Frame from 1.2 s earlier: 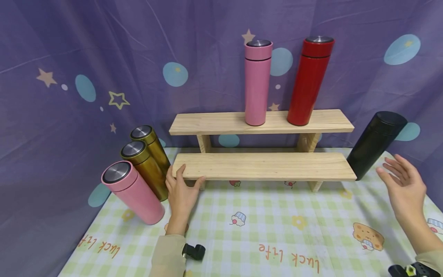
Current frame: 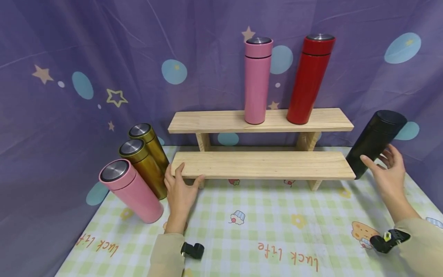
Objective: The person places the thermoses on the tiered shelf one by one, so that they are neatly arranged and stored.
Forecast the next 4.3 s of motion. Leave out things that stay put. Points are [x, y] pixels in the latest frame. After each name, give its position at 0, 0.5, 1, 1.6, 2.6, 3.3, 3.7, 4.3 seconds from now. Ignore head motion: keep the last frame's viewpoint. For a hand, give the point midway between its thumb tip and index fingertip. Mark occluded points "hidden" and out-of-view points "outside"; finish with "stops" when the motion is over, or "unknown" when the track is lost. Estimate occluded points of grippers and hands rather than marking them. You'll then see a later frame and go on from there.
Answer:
black thermos: [375, 143] [375, 143] [376, 144] [383, 142] [396, 133] [378, 132] [363, 131] [339, 131]
right hand: [371, 149] [366, 145] [367, 146] [375, 145] [384, 139] [364, 138] [351, 136] [328, 137]

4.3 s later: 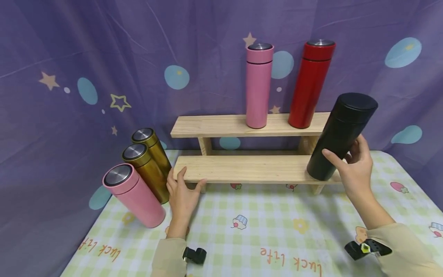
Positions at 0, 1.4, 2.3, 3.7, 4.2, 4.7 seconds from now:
black thermos: [341, 135] [293, 133] [266, 130] [235, 122] [228, 114] [222, 107]
right hand: [330, 141] [286, 136] [260, 133] [230, 124] [224, 115] [219, 109]

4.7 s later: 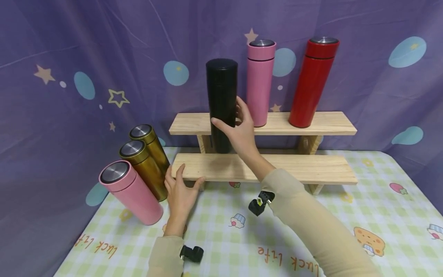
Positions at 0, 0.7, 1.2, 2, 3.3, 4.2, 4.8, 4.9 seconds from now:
black thermos: [222, 105] [220, 91] [214, 85] stops
right hand: [219, 106] [215, 92] [210, 87] [210, 85] [209, 84] [226, 90] [241, 110] [243, 114]

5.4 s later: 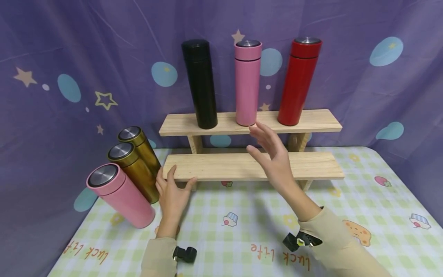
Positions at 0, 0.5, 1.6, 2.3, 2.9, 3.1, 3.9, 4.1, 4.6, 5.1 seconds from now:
right hand: [247, 135] [265, 149] [311, 157] [324, 157] [333, 159] [333, 161] [328, 165] [326, 166] stops

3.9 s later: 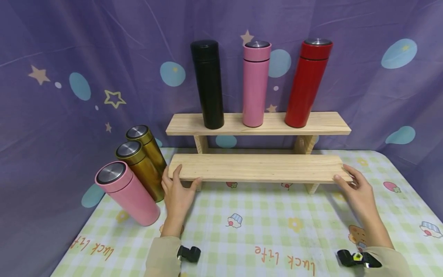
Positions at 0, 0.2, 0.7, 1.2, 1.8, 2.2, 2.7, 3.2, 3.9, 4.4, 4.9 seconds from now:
left hand: [186, 171] [186, 171] [185, 171] [186, 171] [182, 177] [175, 195] [150, 215] [126, 217] [119, 200] [120, 195] [120, 194]

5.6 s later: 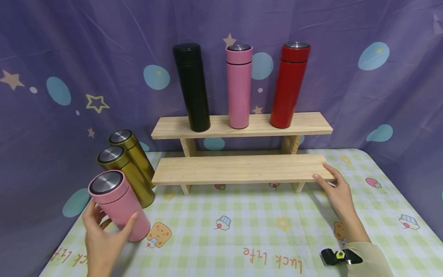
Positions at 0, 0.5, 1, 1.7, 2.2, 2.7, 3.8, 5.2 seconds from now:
pink thermos: [120, 206] [132, 203] [151, 198] [180, 182] [201, 172] [217, 159] [261, 139] [287, 133]
left hand: [112, 206] [125, 203] [144, 197] [173, 181] [193, 170] [210, 156] [254, 137] [279, 129]

